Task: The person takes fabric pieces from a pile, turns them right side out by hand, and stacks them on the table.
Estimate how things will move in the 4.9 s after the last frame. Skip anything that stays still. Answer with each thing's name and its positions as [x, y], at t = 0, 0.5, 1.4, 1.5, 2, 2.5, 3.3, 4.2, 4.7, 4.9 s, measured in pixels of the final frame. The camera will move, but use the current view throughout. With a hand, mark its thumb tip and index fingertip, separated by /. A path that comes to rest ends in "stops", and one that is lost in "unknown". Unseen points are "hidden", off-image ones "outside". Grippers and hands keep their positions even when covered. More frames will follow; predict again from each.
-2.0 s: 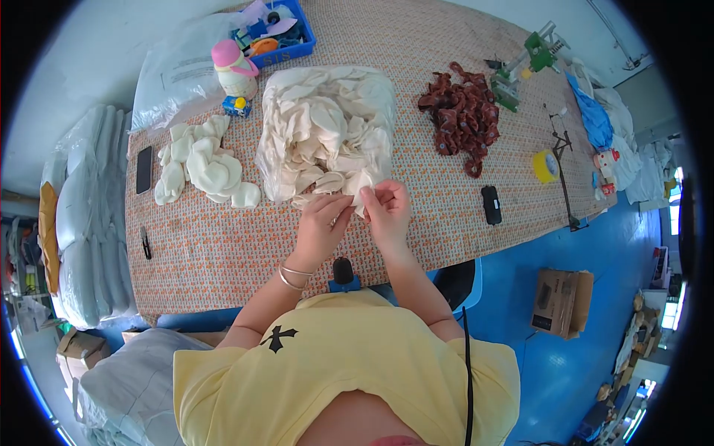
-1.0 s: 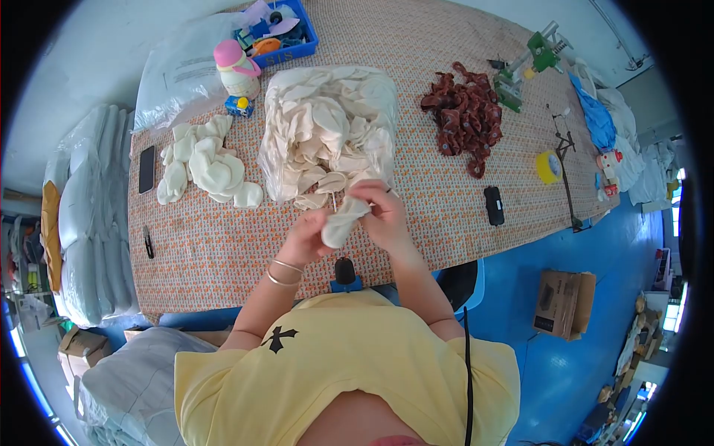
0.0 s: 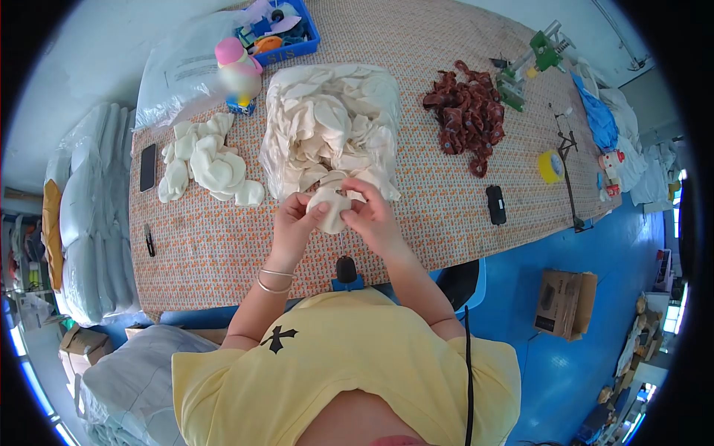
cream fabric piece: [329, 209] [226, 175] [256, 194] stops
cream fabric piece: hidden [362, 190] [350, 211] [348, 209] [357, 198] [335, 236] [338, 209] [219, 183] [220, 224] [220, 224]
left hand: [319, 206]/[322, 201] [222, 193]/[205, 185] [337, 221]/[337, 209] [338, 221]/[337, 210] [336, 206]/[333, 198] [323, 209]/[333, 198] [322, 188]/[325, 184] [231, 195]/[205, 184] [351, 221]/[356, 202] [343, 220]/[347, 202]
right hand: [348, 217]/[346, 185] [372, 195]/[368, 180] [350, 215]/[351, 200] [353, 213]/[355, 198] [356, 200]/[362, 183] [349, 232]/[335, 230] [349, 214]/[348, 186] [375, 206]/[376, 194] [368, 204]/[371, 197] [357, 210]/[363, 199]

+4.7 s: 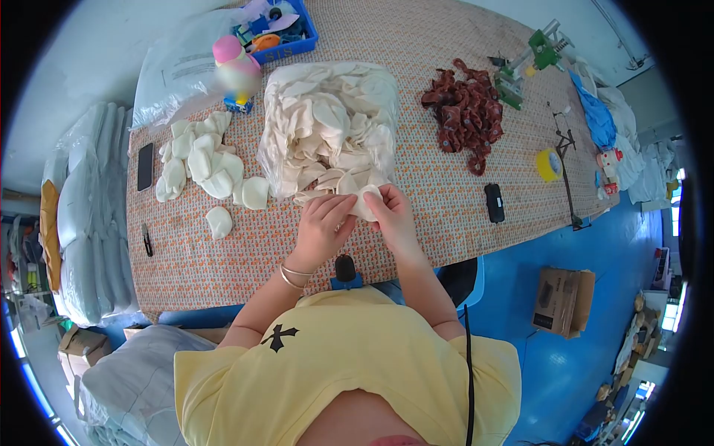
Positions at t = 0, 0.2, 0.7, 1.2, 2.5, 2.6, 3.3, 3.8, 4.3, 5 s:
cream fabric piece: [367, 203] [356, 198] [350, 195] [339, 226] [229, 216] stops
cream fabric piece: hidden hidden hidden hidden [358, 187] [357, 193] [351, 197] [345, 200] [343, 206] [342, 223]
left hand: [350, 220]/[356, 201] [342, 218]/[346, 201] [339, 208]/[342, 204] [326, 198]/[339, 200] [284, 208]/[269, 185] [323, 217]/[324, 195] [333, 210]/[334, 202] [324, 218]/[325, 210] [332, 209]/[329, 188] [319, 218]/[331, 214]
right hand: [367, 202]/[370, 195] [356, 209]/[363, 197] [363, 208]/[363, 195] [360, 225]/[347, 202] [354, 197]/[360, 201] [357, 203]/[361, 209] [350, 207]/[355, 193] [347, 217]/[347, 190] [354, 213]/[347, 195] [355, 215]/[356, 196]

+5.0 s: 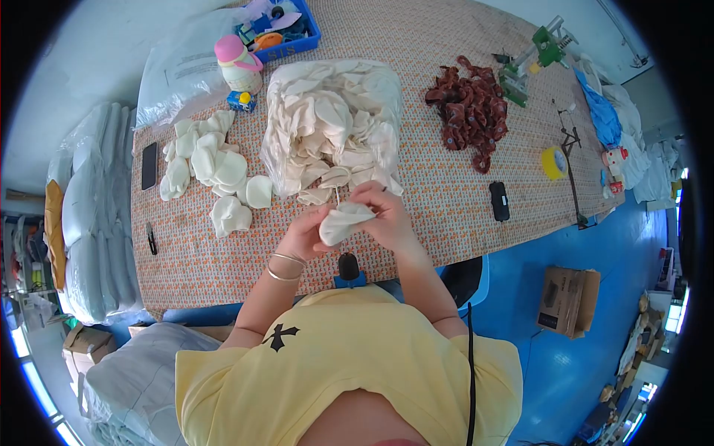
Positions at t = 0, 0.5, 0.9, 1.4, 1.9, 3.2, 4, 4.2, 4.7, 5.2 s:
cream fabric piece: [344, 222] [344, 235] [355, 217] [344, 200] [332, 195] [237, 203] stops
cream fabric piece: hidden hidden hidden hidden hidden [351, 198] [353, 200] [346, 215] [342, 220] [338, 195]
left hand: [321, 216]/[333, 212] [339, 207]/[348, 207] [329, 204]/[337, 207] [329, 201]/[336, 191] [327, 209]/[321, 185] [337, 210]/[340, 198] [335, 205]/[336, 201] [329, 224]/[330, 226] [325, 191]/[336, 200] [321, 196]/[325, 198]
right hand: [357, 213]/[359, 194] [362, 210]/[348, 209] [366, 212]/[355, 189] [358, 206]/[357, 178] [346, 209]/[354, 188] [360, 204]/[364, 190] [354, 202]/[356, 192] [355, 205]/[358, 185] [359, 205]/[344, 194] [349, 205]/[352, 175]

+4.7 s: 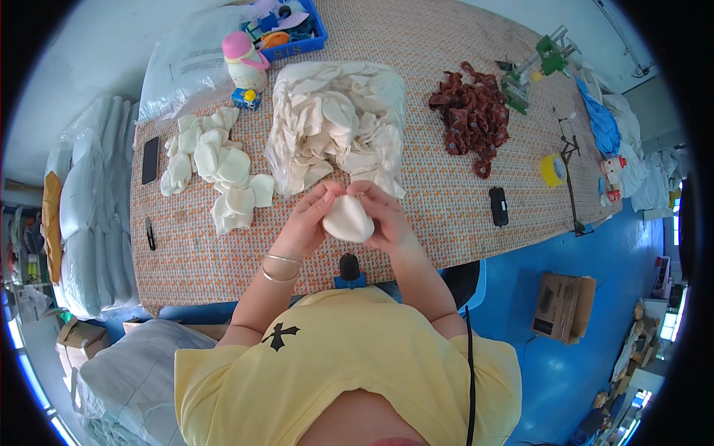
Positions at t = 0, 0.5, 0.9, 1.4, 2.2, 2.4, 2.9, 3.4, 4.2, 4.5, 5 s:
cream fabric piece: [348, 220] [344, 195] [339, 203] [227, 174] [233, 167] stops
cream fabric piece: [328, 198] [328, 198] [328, 198] [328, 198] [328, 198] [328, 198] [328, 198] [328, 198] [342, 189] [341, 176] [346, 190]
left hand: [332, 191]/[342, 200] [327, 195]/[330, 198] [321, 197]/[322, 196] [213, 188]/[213, 183] [237, 188]/[217, 174] [280, 200]/[271, 181] [282, 271]/[294, 249] [275, 257]/[287, 240] [331, 201]/[330, 190] [335, 191]/[331, 179] [335, 191]/[336, 183]
right hand: [364, 205]/[349, 194] [354, 205]/[358, 175] [350, 204]/[358, 176] [455, 369]/[465, 379] [514, 432]/[519, 427] [532, 376]/[524, 374] [515, 368]/[537, 370] unknown

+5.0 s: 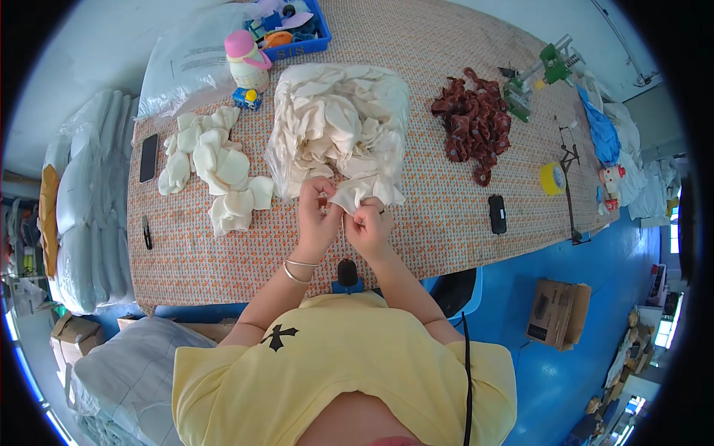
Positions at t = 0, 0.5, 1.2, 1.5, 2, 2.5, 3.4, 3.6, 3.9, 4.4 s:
cream fabric piece: [347, 196] [335, 224] [342, 211] [268, 184] [198, 203] stops
cream fabric piece: hidden hidden hidden [361, 187] [362, 188] [354, 196] [347, 201] [356, 210] [354, 214] [347, 235]
left hand: [336, 197]/[337, 189] [322, 221]/[330, 218] [332, 210]/[336, 214] [254, 186]/[252, 177] [306, 210]/[292, 181] [344, 208]/[344, 191] [343, 207]/[342, 200] [339, 197]/[341, 189] [335, 222]/[344, 218] [334, 219]/[343, 225]
right hand: [348, 214]/[353, 210] [353, 220]/[350, 206] [353, 208]/[352, 186] [361, 201]/[366, 181] [367, 199]/[370, 187] [360, 206]/[356, 198] [352, 214]/[357, 208] [354, 221]/[360, 220] [359, 216]/[368, 204] [351, 229]/[338, 212]

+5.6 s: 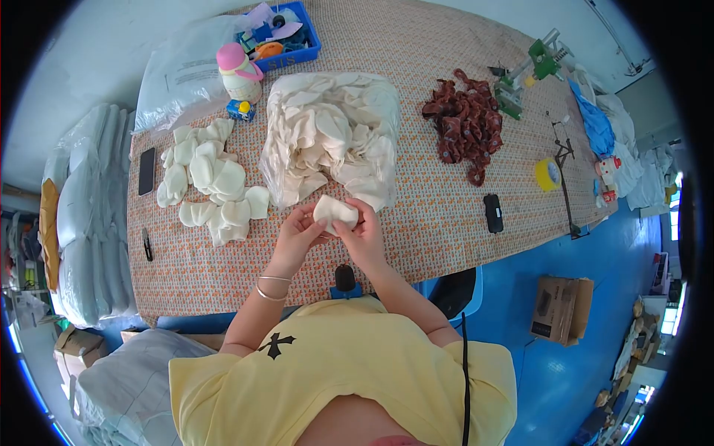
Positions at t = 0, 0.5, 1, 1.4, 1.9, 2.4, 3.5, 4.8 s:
cream fabric piece: [335, 213] [216, 183] [218, 183] [218, 183] [218, 183] [218, 183] [218, 183] hidden
cream fabric piece: hidden [365, 202] [360, 216] [346, 215] [343, 217] [329, 253] [284, 204] [218, 186]
cream fabric piece: hidden hidden hidden hidden hidden hidden [361, 189] [351, 204]
left hand: [320, 223]/[320, 208] [223, 200]/[197, 187] [347, 222]/[350, 207] [334, 229]/[334, 219] [333, 220]/[334, 212] [318, 221]/[327, 227] [271, 202]/[278, 204] [339, 224]/[343, 215]
right hand: [338, 224]/[347, 200] [376, 208]/[374, 197] [363, 211]/[366, 204] [351, 230]/[349, 215] [355, 227]/[354, 212] [351, 254]/[353, 264] [348, 211]/[351, 194] [353, 215]/[357, 196]

